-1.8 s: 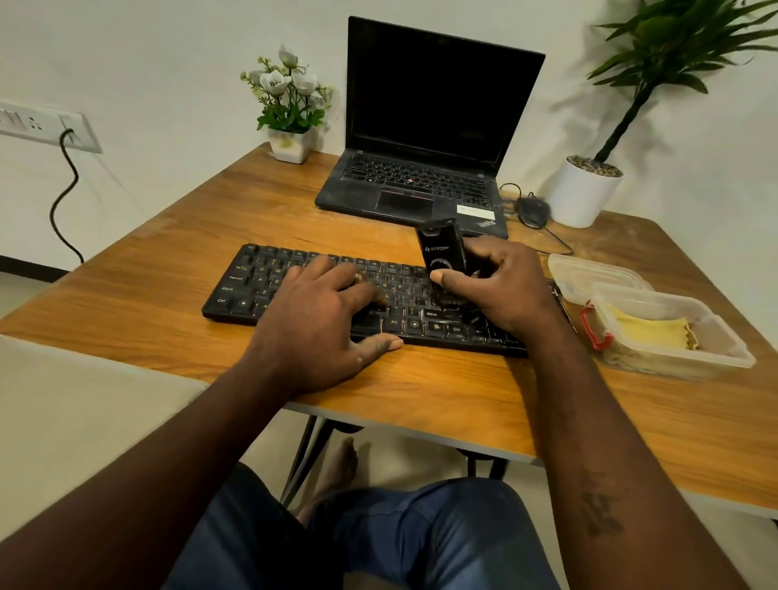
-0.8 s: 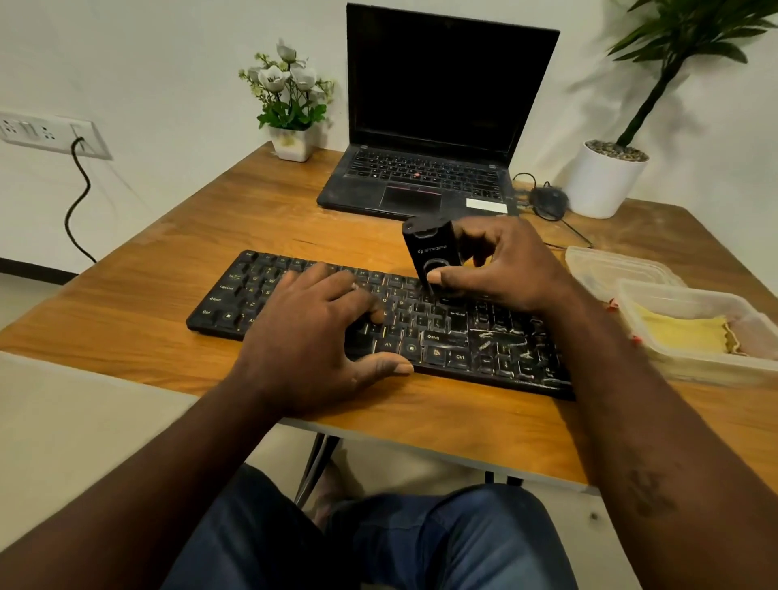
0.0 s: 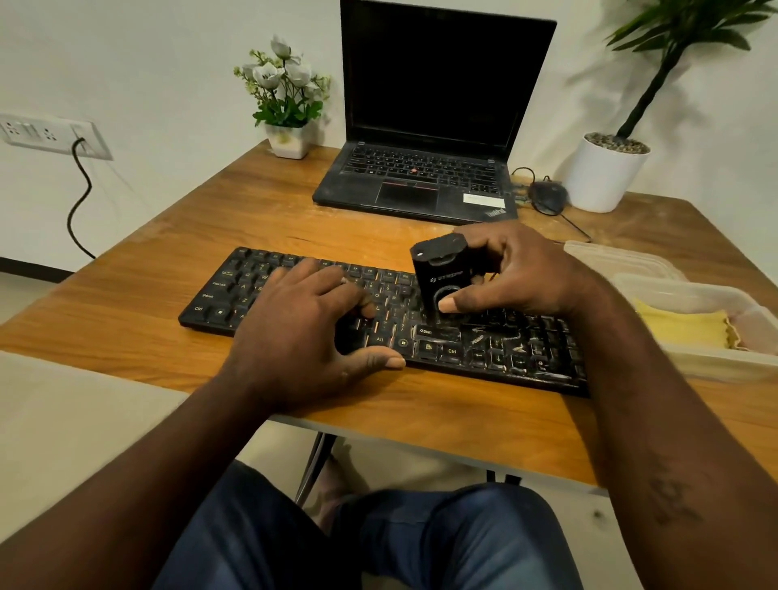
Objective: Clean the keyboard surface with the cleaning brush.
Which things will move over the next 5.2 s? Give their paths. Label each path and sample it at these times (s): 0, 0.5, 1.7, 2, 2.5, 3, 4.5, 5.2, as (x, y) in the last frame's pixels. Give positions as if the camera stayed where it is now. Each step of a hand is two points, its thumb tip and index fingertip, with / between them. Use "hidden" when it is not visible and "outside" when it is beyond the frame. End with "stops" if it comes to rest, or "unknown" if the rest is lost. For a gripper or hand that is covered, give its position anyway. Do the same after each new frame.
black cleaning brush: (444, 280) (435, 285) (421, 259) (397, 285) (389, 283) (412, 249) (385, 284) (367, 275)
left hand: (403, 359)/(371, 312) (405, 359)/(367, 311) (401, 360)/(359, 305) (400, 364)/(354, 302) (401, 361)/(351, 302) (378, 364)/(337, 295) stops
right hand: (447, 306)/(433, 263) (439, 311)/(424, 275) (414, 289)/(412, 245) (397, 309)/(384, 264) (391, 309)/(384, 272) (409, 254)/(417, 197) (396, 307)/(373, 230) (368, 300)/(352, 220)

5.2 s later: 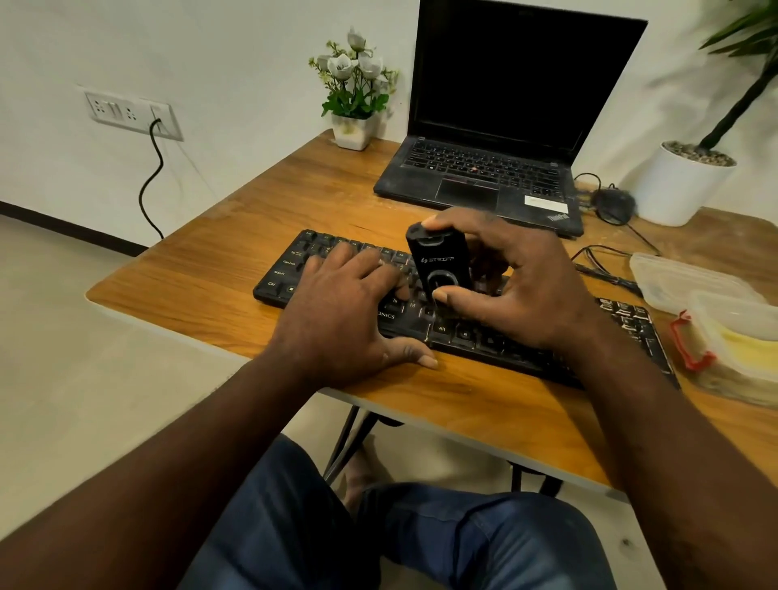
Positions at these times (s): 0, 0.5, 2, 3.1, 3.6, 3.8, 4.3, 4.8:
black cleaning brush: (441, 265) (455, 255) (444, 284) (494, 307) (525, 281) (541, 297) (575, 298) (527, 280)
black external keyboard: (442, 309) (442, 308) (441, 308) (421, 299) (435, 303) (436, 304) stops
left hand: (441, 352)/(400, 287) (441, 352)/(402, 291) (442, 350)/(400, 290) (442, 348)/(404, 290) (471, 348)/(428, 291) (463, 348)/(428, 294) (461, 347)/(426, 294) (499, 354)/(449, 297)
right hand: (439, 290)/(433, 209) (453, 281)/(453, 200) (447, 308)/(441, 228) (490, 336)/(486, 287) (512, 312)/(516, 254) (538, 329)/(529, 280) (569, 328)/(558, 276) (524, 304)/(520, 254)

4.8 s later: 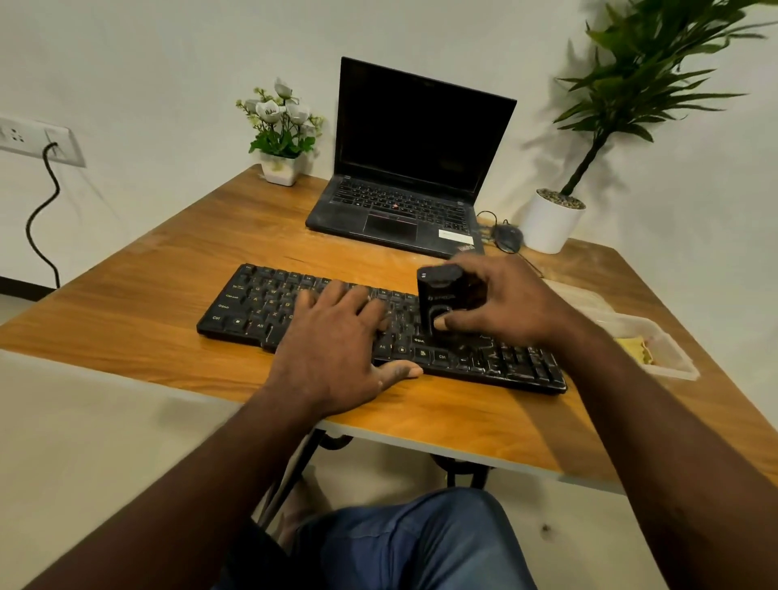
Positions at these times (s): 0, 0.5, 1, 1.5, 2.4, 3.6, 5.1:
black cleaning brush: (442, 300) (443, 297) (455, 271) (435, 278) (477, 280) (458, 279) (413, 263)
black external keyboard: (374, 326) (373, 326) (376, 327) (374, 327) (376, 326) (371, 325) (340, 321)
left hand: (424, 362)/(381, 318) (422, 366)/(380, 322) (423, 365)/(381, 321) (424, 366)/(380, 325) (424, 363)/(378, 316) (460, 371)/(413, 321) (400, 363)/(362, 324)
right hand: (442, 320)/(435, 280) (440, 316)/(435, 274) (451, 289)/(450, 248) (434, 300)/(432, 262) (467, 297)/(480, 257) (449, 295)/(466, 261) (412, 271)/(419, 228)

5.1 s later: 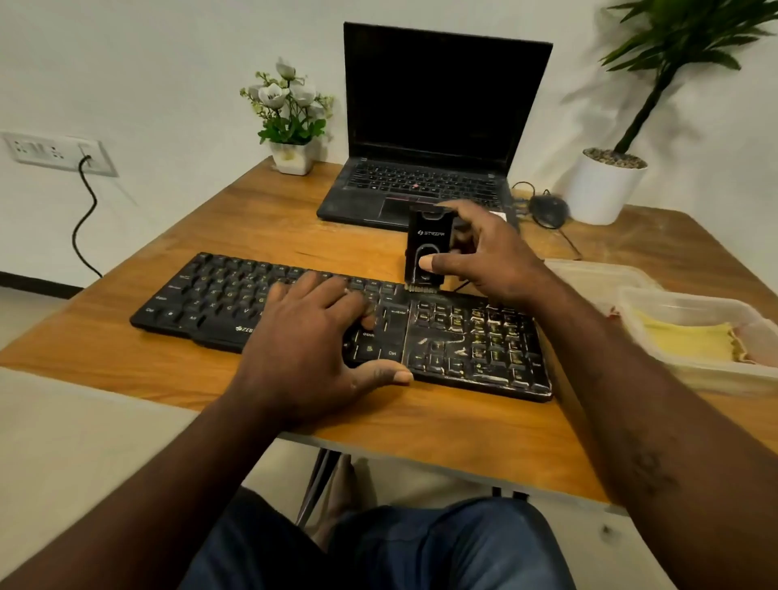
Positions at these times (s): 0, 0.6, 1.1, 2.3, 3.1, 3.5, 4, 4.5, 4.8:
black cleaning brush: (428, 249) (418, 251) (498, 266) (411, 285) (405, 280) (440, 239) (431, 253) (413, 278) (407, 283)
right hand: (427, 259)/(433, 209) (413, 269)/(418, 225) (493, 289)/(484, 240) (412, 306)/(406, 259) (404, 304)/(401, 259) (438, 241)/(454, 186) (429, 264)/(436, 186) (417, 289)/(404, 210) (411, 294)/(398, 220)

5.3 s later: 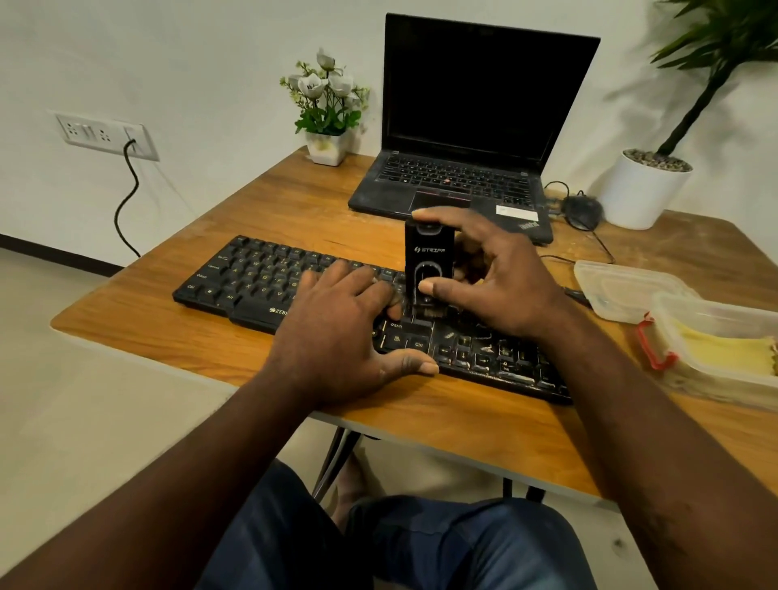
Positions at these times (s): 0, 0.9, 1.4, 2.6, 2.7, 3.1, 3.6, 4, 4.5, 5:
black cleaning brush: (429, 265) (445, 285) (423, 319) (408, 325) (458, 330) (458, 327) (418, 329) (360, 323) (521, 344) (532, 365)
black external keyboard: (371, 316) (370, 316) (371, 315) (360, 310) (355, 310) (353, 311) (343, 308) (351, 308) stops
left hand: (439, 361)/(394, 314) (439, 361)/(394, 314) (437, 368)/(390, 292) (409, 360)/(379, 307) (414, 366)/(388, 308) (385, 364)/(372, 294) (355, 357)/(345, 288) (358, 350)/(336, 289) (443, 372)/(416, 306) (464, 369)/(444, 318)
right hand: (430, 283)/(428, 207) (448, 303)/(437, 256) (434, 331)/(415, 290) (399, 356)/(417, 311) (445, 360)/(463, 313) (437, 358)/(463, 310) (403, 365)/(416, 306) (341, 355)/(363, 304) (494, 373)/(521, 316) (500, 390)/(528, 339)

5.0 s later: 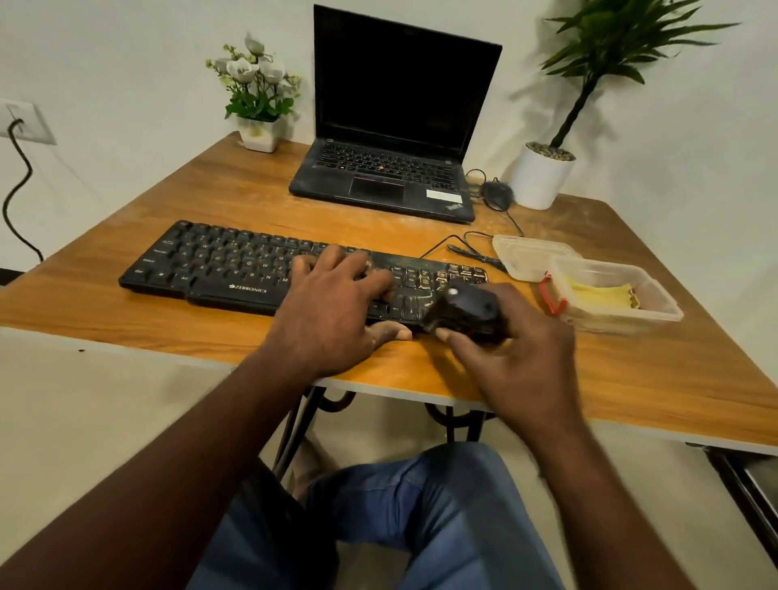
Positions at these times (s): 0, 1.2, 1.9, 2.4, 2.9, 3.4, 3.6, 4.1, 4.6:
black cleaning brush: (462, 311) (521, 327) (510, 325) (466, 324) (444, 318) (567, 308) (519, 327) (522, 301) (526, 286)
left hand: (410, 324)/(389, 285) (412, 327)/(386, 292) (412, 326)/(385, 290) (408, 330)/(384, 293) (405, 332)/(380, 300) (398, 342)/(361, 309) (420, 354)/(371, 301) (420, 354)/(373, 308) (419, 356)/(373, 308)
right hand: (439, 334)/(458, 291) (501, 344)/(525, 307) (484, 344)/(509, 310) (437, 345)/(460, 309) (424, 339)/(440, 299) (554, 325)/(574, 284) (521, 355)/(522, 305) (509, 327)/(524, 288) (510, 304)/(529, 270)

